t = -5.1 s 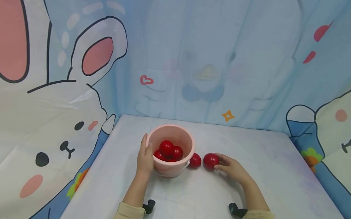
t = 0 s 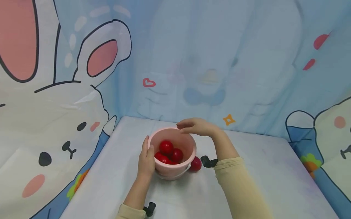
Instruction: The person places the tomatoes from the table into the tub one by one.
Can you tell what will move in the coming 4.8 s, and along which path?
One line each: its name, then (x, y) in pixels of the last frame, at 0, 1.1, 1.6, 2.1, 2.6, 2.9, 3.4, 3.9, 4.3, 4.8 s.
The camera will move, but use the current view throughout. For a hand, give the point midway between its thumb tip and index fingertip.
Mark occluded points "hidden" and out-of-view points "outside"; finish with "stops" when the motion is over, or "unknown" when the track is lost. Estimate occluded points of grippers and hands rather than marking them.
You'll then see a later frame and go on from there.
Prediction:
red tomato: (195, 164) (195, 164) (196, 164) (196, 163) (199, 160) (204, 149) (210, 134) (204, 129) (187, 124) (171, 127)
right hand: (188, 128) (206, 156) (203, 159) (203, 160) (206, 156) (212, 146) (218, 132) (212, 126) (196, 121) (182, 124)

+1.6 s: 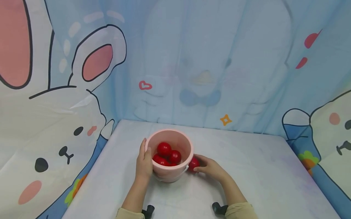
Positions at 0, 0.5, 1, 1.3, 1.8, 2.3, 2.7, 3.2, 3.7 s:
red tomato: (193, 164) (193, 164) (195, 160) (200, 149) (205, 135) (198, 129) (181, 125) (166, 129) (162, 139)
right hand: (201, 160) (201, 161) (203, 157) (209, 146) (215, 132) (209, 126) (192, 122) (178, 125) (173, 136)

